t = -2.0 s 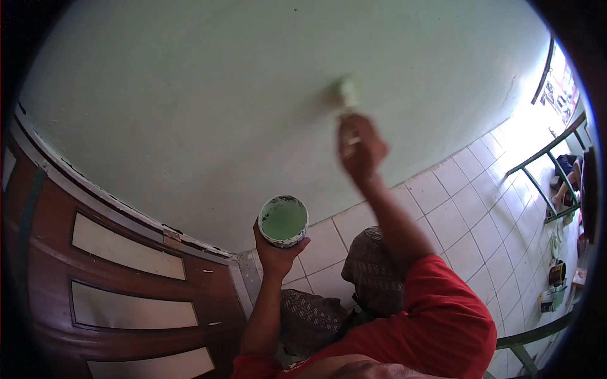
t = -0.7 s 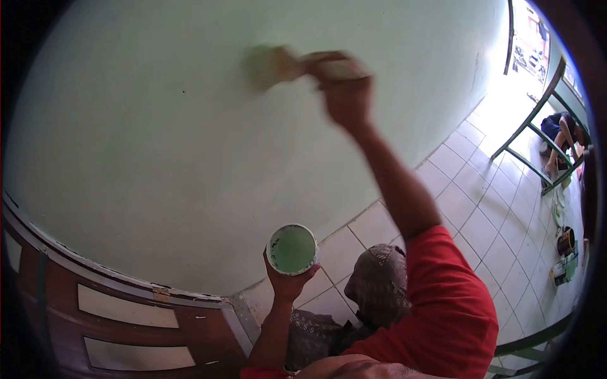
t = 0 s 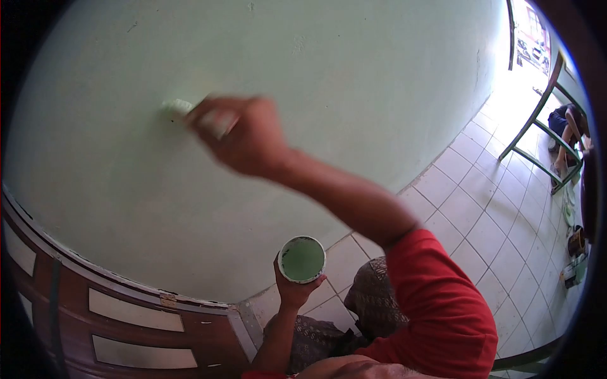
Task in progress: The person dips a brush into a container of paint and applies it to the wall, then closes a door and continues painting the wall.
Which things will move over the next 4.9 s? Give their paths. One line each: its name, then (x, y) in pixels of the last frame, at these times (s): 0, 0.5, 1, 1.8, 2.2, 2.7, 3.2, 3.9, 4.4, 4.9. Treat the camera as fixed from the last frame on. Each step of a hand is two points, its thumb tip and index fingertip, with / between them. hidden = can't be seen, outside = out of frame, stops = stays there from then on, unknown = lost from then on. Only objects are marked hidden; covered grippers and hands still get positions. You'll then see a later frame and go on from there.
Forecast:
small paint can: (302, 260) (297, 265) (298, 267) (302, 265) (301, 262) (291, 269) (289, 267) (280, 266) (275, 267) (276, 270)
paintbrush: (194, 116) (299, 40) (336, 34) (378, 76) (261, 154) (407, 96) (267, 216) (297, 260) (266, 242) (145, 229)
left hand: (325, 278)/(290, 252) (321, 283)/(287, 259) (321, 285)/(284, 259) (326, 283)/(290, 257) (324, 280)/(290, 257) (316, 285)/(279, 261) (310, 282)/(271, 260) (304, 278)/(262, 257) (296, 280)/(254, 260) (295, 288)/(257, 264)
right hand: (207, 122)/(206, 112) (298, 52)/(293, 44) (341, 31)/(344, 28) (382, 78)/(383, 75) (272, 171)/(264, 167) (401, 99)/(401, 96) (273, 219)/(272, 212) (302, 266)/(305, 252) (267, 245)/(274, 233) (157, 239)/(148, 238)

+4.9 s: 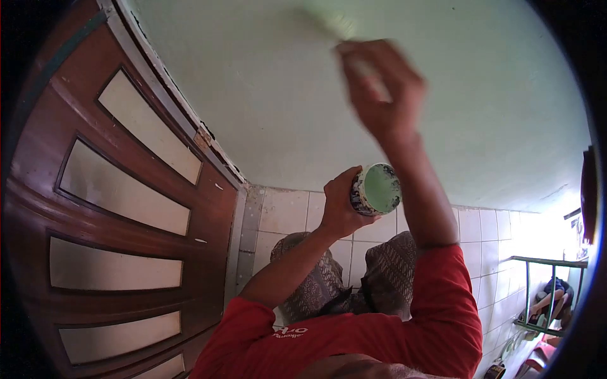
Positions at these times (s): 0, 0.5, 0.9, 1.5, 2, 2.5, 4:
small paint can: (377, 189) (369, 191) (374, 192) (375, 191) (434, 165) hidden hidden
paintbrush: (349, 43) (418, 9) (407, 114) (430, 151) (526, 91) hidden hidden
left hand: (377, 217)/(362, 170) (369, 216)/(351, 171) (374, 219)/(355, 170) (377, 218)/(360, 170) (459, 216)/(406, 122) unknown
right hand: (347, 66)/(346, 55) (429, 16)/(424, 9) (432, 115)/(431, 108) (456, 150)/(454, 144) (549, 89)/(543, 92) unknown

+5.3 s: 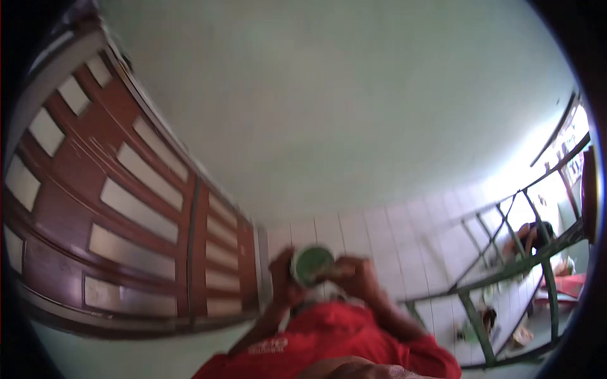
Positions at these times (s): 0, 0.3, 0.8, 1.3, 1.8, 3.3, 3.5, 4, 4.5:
small paint can: (312, 265) (310, 256) (316, 244) (323, 235) (309, 212) (257, 131) (256, 129) (247, 144) (243, 144)
paintbrush: (329, 273) (324, 264) (345, 242) (357, 228) (341, 206) (289, 89) (322, 55) outside outside
left hand: (320, 281)/(294, 250) (318, 274)/(293, 243) (325, 263)/(294, 228) (336, 256)/(307, 216) (326, 237)/(298, 195) (268, 150)/(249, 123) (267, 149)/(248, 123) (260, 160)/(241, 139) (255, 160)/(237, 138)
right hand: (325, 273)/(330, 266) (315, 268)/(326, 261) (343, 239)/(350, 244) (385, 214)/(371, 218) (364, 195)/(357, 198) (304, 89)/(297, 90) (339, 62)/(330, 64) (289, 3)/outside outside

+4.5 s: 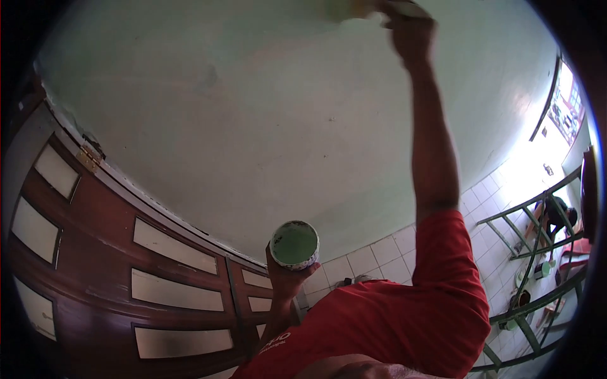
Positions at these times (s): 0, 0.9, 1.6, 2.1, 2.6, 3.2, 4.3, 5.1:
small paint can: (295, 245) (288, 249) (290, 248) (286, 253) (286, 254) (272, 255) (278, 249) (278, 249)
paintbrush: (375, 7) (390, 42) (260, 116) (394, 76) (271, 116) (298, 136) (298, 149) (275, 154)
left hand: (318, 264)/(284, 238) (313, 269)/(279, 242) (312, 267)/(280, 241) (308, 273)/(275, 248) (310, 274)/(274, 248) (296, 271)/(263, 249) (302, 263)/(273, 243) (301, 265)/(269, 244)
right hand: (380, 2)/(379, 1) (395, 44)/(392, 42) (267, 117)/(268, 112) (392, 80)/(397, 87) (280, 126)/(287, 116) (297, 152)/(300, 146) (307, 159)/(308, 152) (284, 162)/(285, 157)

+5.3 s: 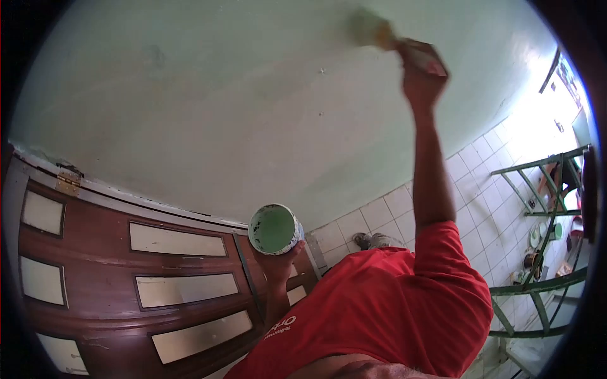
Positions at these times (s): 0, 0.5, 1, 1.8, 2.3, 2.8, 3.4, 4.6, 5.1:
small paint can: (275, 229) (279, 223) (272, 231) (279, 223) (286, 209) (279, 218) (299, 198) (284, 220) (297, 206)
paintbrush: (394, 42) (207, 112) outside outside (101, 45) hidden outside (357, 14) (406, 19)
left hand: (302, 242)/(266, 224) (306, 237)/(267, 220) (301, 243)/(260, 227) (308, 239)/(266, 219) (314, 227)/(272, 203) (308, 235)/(267, 212) (325, 220)/(284, 188) (313, 236)/(271, 214) (322, 226)/(285, 198)
right hand: (397, 46)/(400, 43) (218, 133)/(210, 125) outside unknown

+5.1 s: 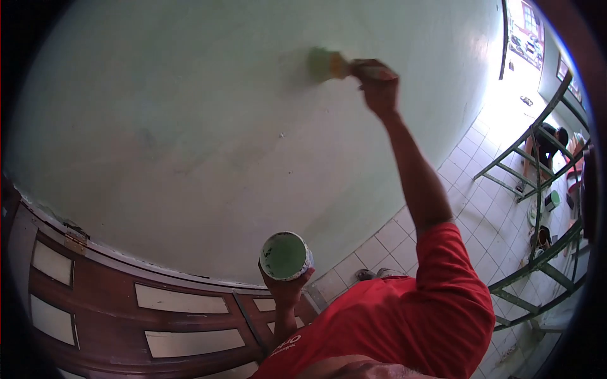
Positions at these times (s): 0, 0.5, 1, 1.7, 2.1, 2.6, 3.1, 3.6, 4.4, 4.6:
small paint can: (285, 256) (283, 250) (282, 260) (281, 256) (272, 263) (278, 260) (271, 265) (274, 271) (268, 277) (270, 275)
paintbrush: (346, 67) (255, 161) (395, 77) (233, 144) (380, 28) (300, 54) (237, 146) (382, 68) (381, 95) (280, 166)
left hand: (311, 269)/(274, 251) (308, 264)/(270, 246) (308, 271)/(272, 254) (305, 268)/(271, 251) (299, 274)/(261, 259) (304, 273)/(268, 254) (297, 276)/(260, 260) (300, 282)/(263, 266) (295, 285)/(259, 273) (298, 284)/(262, 269)
right hand: (354, 68)/(354, 65) (265, 177)/(259, 169) (398, 77)/(402, 77) (246, 144)/(242, 133) (370, 30)/(372, 27) (304, 57)/(305, 52) (245, 160)/(239, 154) (375, 69)/(377, 66) (374, 102)/(376, 99) (289, 182)/(287, 177)

